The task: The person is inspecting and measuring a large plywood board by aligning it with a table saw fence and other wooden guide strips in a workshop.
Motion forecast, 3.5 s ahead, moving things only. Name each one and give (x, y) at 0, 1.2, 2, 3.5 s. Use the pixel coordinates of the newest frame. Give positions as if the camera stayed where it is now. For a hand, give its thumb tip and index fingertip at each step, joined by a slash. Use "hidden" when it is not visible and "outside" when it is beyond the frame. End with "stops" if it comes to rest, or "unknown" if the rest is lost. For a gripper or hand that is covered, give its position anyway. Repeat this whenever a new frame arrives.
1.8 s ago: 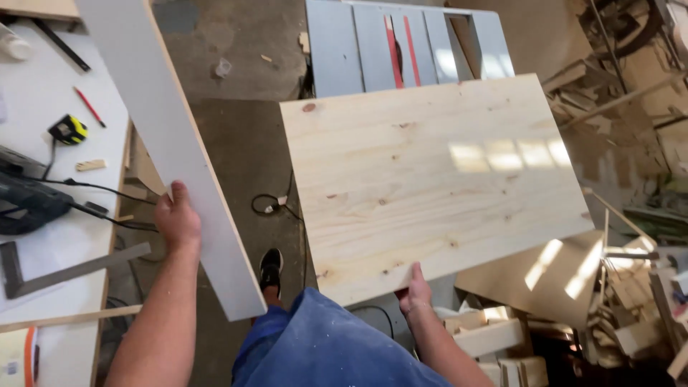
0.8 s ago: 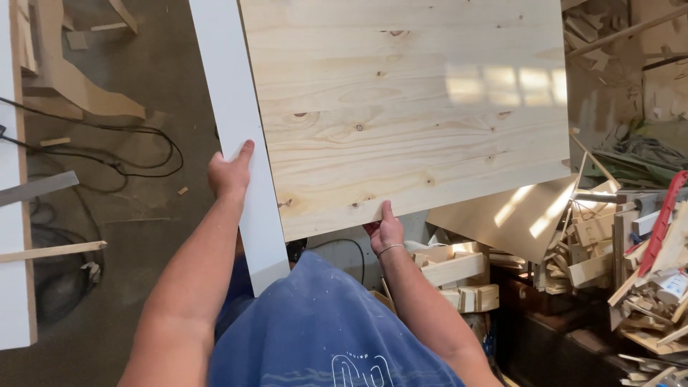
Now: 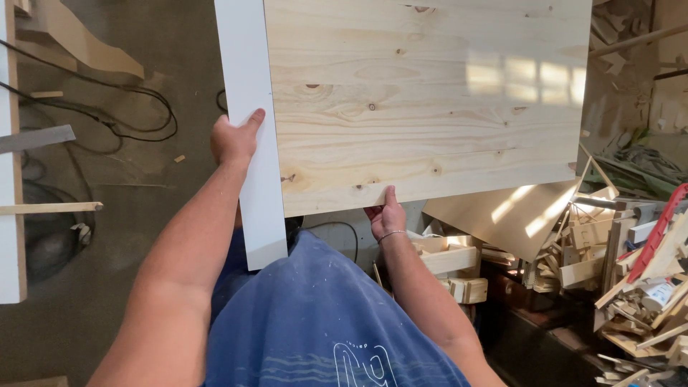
large pine panel: (425, 73) (426, 75) (425, 74) (444, 89)
long white guide strip: (249, 86) (249, 88) (249, 88) outside
left hand: (263, 111)/(244, 125) (263, 108)/(242, 122) (263, 107)/(241, 120) (92, 6)/(110, 49)

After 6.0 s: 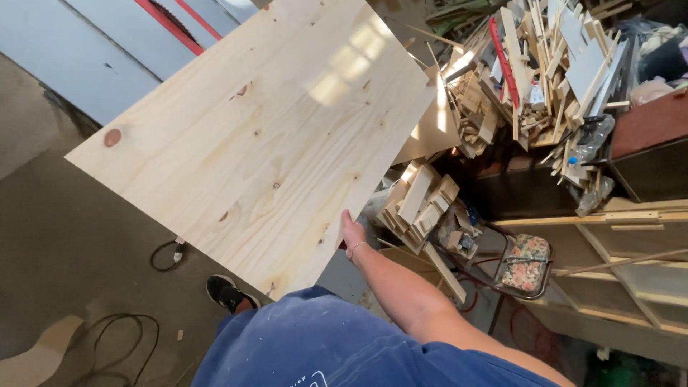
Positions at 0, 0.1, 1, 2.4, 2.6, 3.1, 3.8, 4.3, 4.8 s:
large pine panel: (279, 134) (279, 137) (312, 138) (306, 136) (309, 138) (321, 130) (321, 128) (319, 125) (336, 123)
right hand: (343, 209)/(347, 224) (346, 211)/(344, 226) (355, 216)/(351, 228) (400, 140)/(378, 144) (392, 146)/(373, 150) (393, 144)/(373, 147) (392, 143)/(374, 146) (396, 143)/(377, 149) (403, 151)/(388, 159)

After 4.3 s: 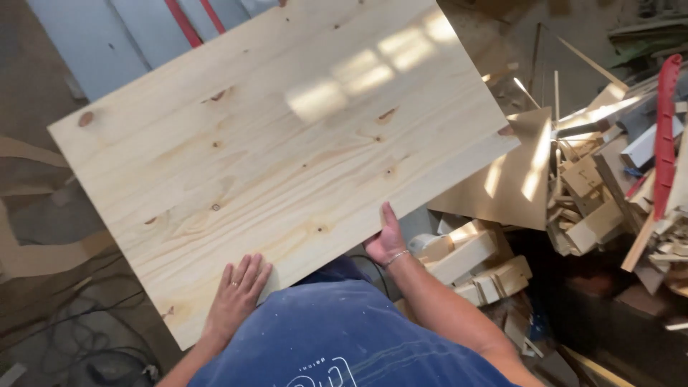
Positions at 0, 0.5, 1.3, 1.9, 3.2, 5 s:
large pine panel: (285, 151) (267, 160) (265, 153) (281, 132) (259, 146) (262, 147)
left hand: (268, 297)/(269, 264) (214, 301)/(213, 284) (252, 275)/(252, 253) (256, 262)/(261, 245) (255, 259)/(261, 243) (189, 93)/(198, 93)
right hand: (384, 202)/(364, 198) (372, 219)/(354, 220) (366, 210)/(359, 215) (374, 199)/(370, 210) (370, 207)/(366, 221) (378, 202)/(361, 197)

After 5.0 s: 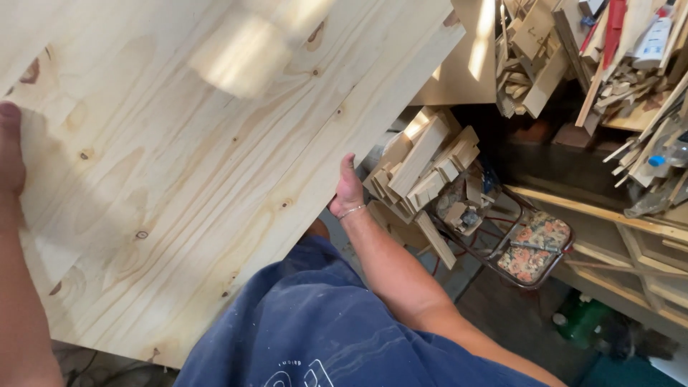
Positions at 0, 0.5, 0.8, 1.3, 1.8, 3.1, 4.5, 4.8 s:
large pine panel: (177, 145) (165, 144) (164, 172) (84, 227) hidden outside outside outside
left hand: (2, 106)/(18, 95) outside outside outside outside (148, 69)/(154, 112) outside outside
right hand: (352, 160)/(324, 154) (341, 170)/(320, 170) (350, 177)/(322, 175) (368, 195)/(335, 179) (531, 12)/(476, 14) outside outside outside

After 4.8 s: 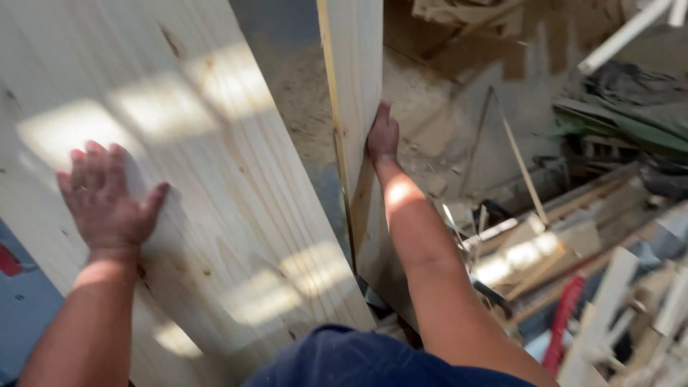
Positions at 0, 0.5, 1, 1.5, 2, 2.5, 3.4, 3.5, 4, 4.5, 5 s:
large pine panel: (151, 161) (110, 218) (110, 218) (189, 178) (154, 178) (141, 153) (125, 139) (118, 131) (188, 178) (181, 236) (181, 236)
narrow pine plank: (357, 108) (408, 88) (113, 131) outside outside outside stops
left hand: (166, 186)/(114, 147) (341, 283)/(334, 236) (40, 328)/(84, 313) outside outside (205, 218)/(155, 182) (211, 224)/(157, 183) (208, 224)/(154, 183) (214, 221)/(158, 183) (281, 295)/(270, 258) (84, 386)/(81, 374)
right hand: (386, 100)/(369, 128) outside unknown

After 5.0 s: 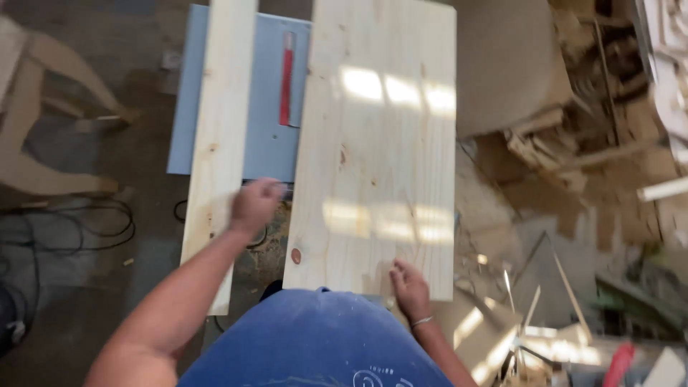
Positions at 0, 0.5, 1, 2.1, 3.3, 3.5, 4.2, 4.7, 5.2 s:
narrow pine plank: (220, 134) (220, 133) (222, 141) (222, 162) (175, 118) (178, 114) (197, 102) (194, 105) (204, 113)
left hand: (279, 195)/(279, 190) (211, 238)/(202, 250) (227, 227)/(215, 230) (211, 279)/(205, 290) (201, 218)/(213, 230) (200, 217)/(210, 231) (193, 202)/(206, 230) (188, 197)/(203, 230) (195, 211)/(210, 227)
right hand: (392, 271)/(396, 263) (325, 252)/(328, 248) (227, 277)/(239, 256) (286, 273)/(310, 253) (188, 304)/(184, 290) (196, 299)/(197, 284) (199, 294)/(203, 276) (197, 296)/(199, 279) (202, 300)/(200, 284)

